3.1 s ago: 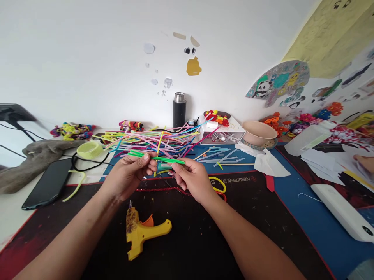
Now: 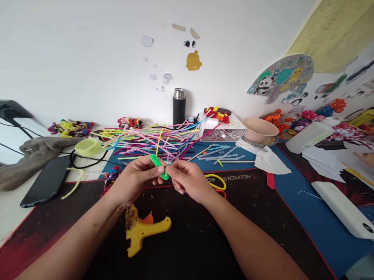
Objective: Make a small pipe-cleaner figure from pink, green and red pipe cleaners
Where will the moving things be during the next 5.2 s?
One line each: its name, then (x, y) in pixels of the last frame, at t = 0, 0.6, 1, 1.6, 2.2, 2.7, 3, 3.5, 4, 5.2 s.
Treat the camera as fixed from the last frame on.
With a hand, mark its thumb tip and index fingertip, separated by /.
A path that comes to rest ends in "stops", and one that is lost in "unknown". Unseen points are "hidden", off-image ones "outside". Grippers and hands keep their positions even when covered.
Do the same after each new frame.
green pipe cleaner: (160, 167) (159, 165) (160, 165) (157, 167) (157, 166) (158, 167) (158, 167) (158, 166) (158, 165) (140, 151)
left hand: (168, 170)/(163, 170) (164, 162)/(160, 168) (164, 161)/(157, 170) (163, 166)/(162, 166) (165, 161)/(156, 164) (168, 162)/(158, 167) (167, 163)/(158, 168) (167, 162)/(158, 166) (164, 161)/(160, 163) (141, 146)/(135, 149)
right hand: (165, 167)/(170, 177) (165, 169)/(166, 179) (165, 173)/(167, 182) (163, 175)/(169, 186) (158, 178)/(163, 172) (161, 175)/(166, 179) (162, 175)/(166, 179) (162, 170)/(166, 178) (165, 168)/(169, 179) (143, 244)/(157, 221)

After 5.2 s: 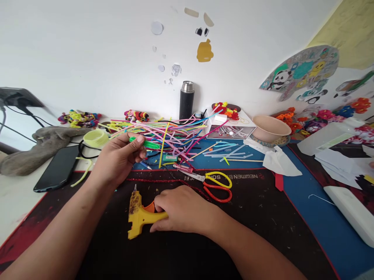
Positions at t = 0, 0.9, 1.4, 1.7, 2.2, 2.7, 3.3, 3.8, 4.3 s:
green pipe cleaner: (147, 144) (164, 158) (167, 162) (168, 163) (168, 161) (168, 161) (169, 158) stops
yellow hot glue gun: (142, 217) (143, 204) stops
left hand: (149, 138)/(142, 142) (169, 154)/(160, 157) (173, 159)/(166, 162) (173, 157)/(165, 162) (174, 157)/(165, 161) (170, 155)/(165, 159) (168, 153)/(160, 158) (170, 156)/(163, 157) (171, 156)/(165, 160)
right hand: (147, 235)/(161, 214) (167, 167)/(169, 164) (171, 166)/(171, 173) (171, 168)/(170, 176) (171, 162)/(172, 173) (172, 164)/(174, 175) (175, 158)/(174, 170) (179, 152)/(173, 168) (179, 153)/(177, 169)

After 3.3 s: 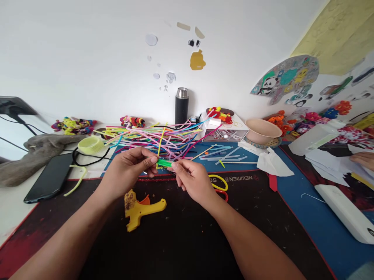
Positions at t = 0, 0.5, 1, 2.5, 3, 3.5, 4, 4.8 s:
green pipe cleaner: (165, 163) (167, 163) (167, 164) (169, 167) (170, 167) (168, 169) (168, 170) (165, 172)
left hand: (164, 159)/(157, 164) (165, 161)/(159, 162) (166, 161)/(161, 165) (170, 164)/(168, 167) (170, 169)/(167, 171) (168, 171)/(164, 174) (169, 172)/(163, 176) (157, 172)/(155, 176)
right hand: (171, 163)/(170, 175) (175, 157)/(170, 173) (175, 158)/(173, 174) (169, 164)/(171, 174) (168, 167)/(167, 173) (168, 169)/(167, 174) (169, 170)/(167, 174) (165, 176)/(170, 184)

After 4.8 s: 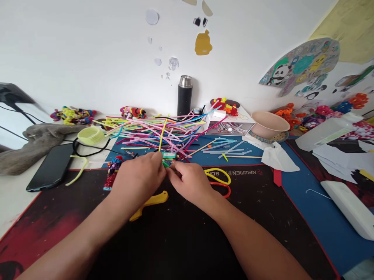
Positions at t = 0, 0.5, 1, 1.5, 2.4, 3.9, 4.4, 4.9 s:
left hand: (158, 164)/(157, 169) (166, 164)/(165, 157) (167, 162)/(164, 160) (167, 163)/(167, 168) (172, 160)/(167, 167) (173, 170)/(168, 173) (169, 162)/(168, 158) (165, 162)/(169, 166)
right hand: (167, 169)/(172, 177) (171, 163)/(172, 172) (170, 163)/(170, 175) (171, 164)/(170, 174) (169, 164)/(168, 174) (167, 166)/(168, 179) (172, 159)/(172, 172) (169, 162)/(168, 173)

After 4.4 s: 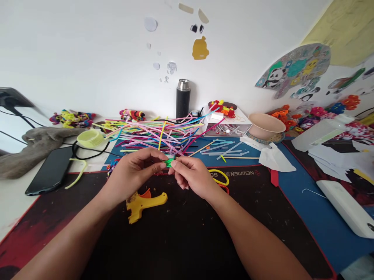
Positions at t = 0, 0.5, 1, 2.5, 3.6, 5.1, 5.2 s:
green pipe cleaner: (169, 163) (170, 164) (168, 164) (169, 165) (166, 171) (169, 163) (170, 164)
left hand: (168, 164)/(167, 160) (163, 164)/(168, 168) (171, 165)/(170, 164) (166, 167)/(168, 170) (171, 172)/(168, 171) (177, 167)/(173, 162) (178, 169)/(173, 166)
right hand: (170, 161)/(171, 174) (168, 164)/(167, 175) (169, 160)/(174, 176) (165, 170)/(172, 179) (164, 168)/(170, 178) (172, 158)/(175, 169) (173, 158)/(175, 169)

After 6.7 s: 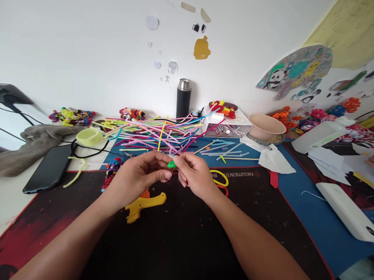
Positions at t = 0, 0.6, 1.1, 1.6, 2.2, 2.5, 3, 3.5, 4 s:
green pipe cleaner: (172, 164) (167, 160) (170, 161) (169, 162) (169, 162) (168, 164) (165, 171) (165, 168) (164, 175)
left hand: (175, 173)/(173, 163) (172, 164)/(168, 160) (176, 166)/(174, 161) (175, 163)/(171, 163) (175, 166)/(166, 165) (174, 168)/(166, 165) (167, 170)/(164, 173) (171, 170)/(165, 171) (170, 171)/(166, 174)
right hand: (172, 155)/(177, 168) (175, 155)/(174, 168) (170, 161)/(174, 168) (169, 159)/(172, 167) (170, 158)/(175, 168) (168, 162)/(174, 170) (162, 173)/(171, 177) (163, 168)/(169, 174) (161, 170)/(170, 179)

